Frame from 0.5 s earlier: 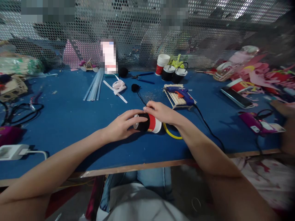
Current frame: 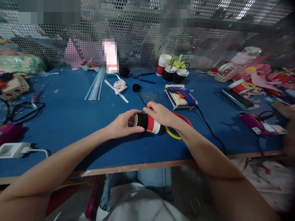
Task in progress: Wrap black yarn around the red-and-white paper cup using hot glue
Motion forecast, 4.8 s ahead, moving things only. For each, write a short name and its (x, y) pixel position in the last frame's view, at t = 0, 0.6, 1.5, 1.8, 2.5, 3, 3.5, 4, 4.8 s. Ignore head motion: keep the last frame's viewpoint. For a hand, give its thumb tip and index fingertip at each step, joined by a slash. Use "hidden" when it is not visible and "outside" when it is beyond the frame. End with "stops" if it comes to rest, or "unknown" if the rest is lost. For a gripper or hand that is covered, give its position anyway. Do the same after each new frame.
red-and-white paper cup partly wrapped in black yarn: (148, 123) (147, 123) (147, 124) (145, 120) (143, 118) (141, 115) stops
blue hot glue gun: (185, 95) (185, 95) (185, 95) (185, 95) (187, 85) (172, 106) (170, 113) (169, 113) (172, 111)
left hand: (143, 130)/(143, 114) (142, 129)/(145, 114) (142, 131)/(147, 116) (141, 128)/(143, 113) (138, 124)/(142, 110) (137, 122)/(140, 106) (137, 121)/(139, 106) (137, 122)/(139, 106) (135, 121)/(141, 108)
right hand: (143, 109)/(149, 113) (144, 108)/(149, 111) (139, 104)/(142, 108) (184, 75)/(182, 80) (182, 96)/(187, 92) (165, 115)/(168, 118) (166, 120)/(169, 124) (166, 116)/(164, 119) (167, 118)/(167, 121)

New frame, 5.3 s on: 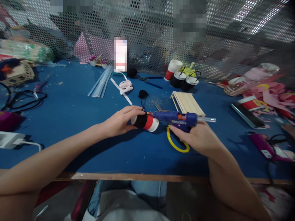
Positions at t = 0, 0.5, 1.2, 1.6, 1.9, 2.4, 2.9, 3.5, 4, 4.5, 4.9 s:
red-and-white paper cup partly wrapped in black yarn: (146, 122) (146, 122) (146, 122) (144, 119) (144, 120) (145, 121) (145, 121) (146, 122) (146, 122) (147, 124) (151, 131)
blue hot glue gun: (178, 118) (178, 118) (177, 117) (178, 122) (178, 122) (179, 122) (179, 123) (185, 113) (199, 97) (196, 101) (193, 104)
left hand: (138, 126)/(145, 114) (138, 127)/(145, 115) (139, 127)/(146, 115) (140, 128)/(143, 111) (141, 128)/(141, 111) (141, 129)/(141, 111) (141, 129)/(142, 112) (141, 130)/(144, 113) (141, 130)/(143, 113) (141, 132)/(145, 115) (143, 138)/(149, 122)

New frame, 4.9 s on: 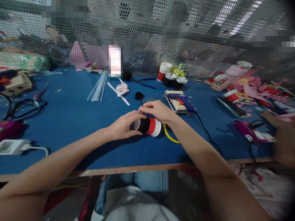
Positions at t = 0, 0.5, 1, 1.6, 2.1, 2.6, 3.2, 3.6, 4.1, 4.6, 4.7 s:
red-and-white paper cup partly wrapped in black yarn: (148, 126) (148, 126) (149, 127) (147, 126) (150, 125) (150, 127) (150, 127) (151, 127) (143, 120) stops
blue hot glue gun: (183, 100) (183, 100) (183, 100) (183, 100) (183, 100) (183, 100) (183, 100) (183, 100) (180, 97) (186, 92) (190, 87)
small ball of black yarn with loose strand: (139, 96) (140, 101) (140, 101) (141, 101) (140, 101) (141, 102) stops
left hand: (142, 134)/(147, 119) (142, 133)/(145, 117) (143, 134)/(148, 119) (143, 126)/(143, 117) (143, 132)/(145, 118) (143, 134)/(148, 120) (141, 133)/(152, 119) (142, 133)/(150, 120) (137, 127)/(140, 113) stops
right hand: (140, 108)/(139, 114) (150, 102)/(151, 107) (145, 109)/(148, 114) (144, 111)/(149, 117) (147, 110)/(150, 114) (146, 112)/(149, 116) (145, 111)/(149, 115) (147, 102)/(148, 107) (182, 101)/(184, 102) (185, 101)/(190, 96) (183, 99)/(186, 95)

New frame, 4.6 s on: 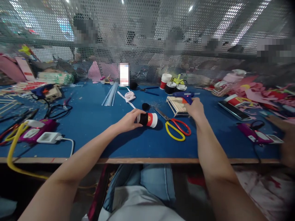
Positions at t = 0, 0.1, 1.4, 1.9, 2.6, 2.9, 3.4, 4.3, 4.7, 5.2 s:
blue hot glue gun: (185, 97) (187, 92) (165, 116) (165, 118) (165, 117) (166, 115) (166, 113) (165, 117) (165, 117) (172, 106)
right hand: (185, 104)/(190, 100) (182, 102)/(185, 99) (163, 122)/(166, 126) (163, 121)/(163, 123) (164, 121)/(163, 123) (165, 121)/(165, 125) (164, 120)/(168, 125) (164, 123)/(167, 127) (164, 122)/(166, 126) (167, 112)/(171, 112)

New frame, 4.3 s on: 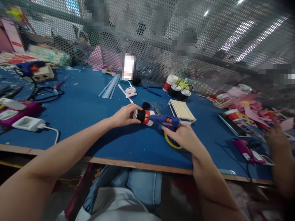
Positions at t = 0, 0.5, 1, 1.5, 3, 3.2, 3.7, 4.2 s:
red-and-white paper cup partly wrapped in black yarn: (144, 117) (144, 117) (145, 117) (145, 118) (152, 126) stops
blue hot glue gun: (168, 122) (167, 122) (178, 111) (189, 104) (189, 110) stops
small ball of black yarn with loose strand: (146, 106) (146, 106) (146, 106) (146, 106) (147, 111) (147, 110) (153, 114) (154, 118)
left hand: (140, 122)/(143, 111) (141, 121)/(143, 111) (141, 122)/(143, 111) (141, 123)/(143, 112) (144, 128)/(152, 122) (145, 130)/(154, 127) (146, 130)/(152, 113) (146, 132)/(150, 120)
right hand: (164, 127)/(167, 132) (165, 126)/(167, 131) (169, 117)/(173, 116) (184, 106)/(192, 107) (152, 111)/(150, 118) (149, 115)/(145, 118) (157, 106)/(158, 107) (158, 106)/(159, 107)

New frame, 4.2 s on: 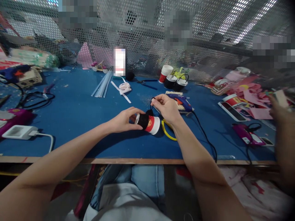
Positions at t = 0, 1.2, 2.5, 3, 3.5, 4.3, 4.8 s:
small ball of black yarn with loose strand: (149, 112) (148, 107) (142, 108) (149, 59) (152, 80) stops
left hand: (143, 128)/(145, 115) (142, 127)/(146, 111) (143, 131)/(150, 119) stops
right hand: (152, 100)/(154, 101) (149, 105)/(151, 110) (143, 100)/(145, 104) (147, 63)/(148, 66) (152, 97)/(153, 105) (144, 114)/(146, 116) (138, 107)/(141, 110)

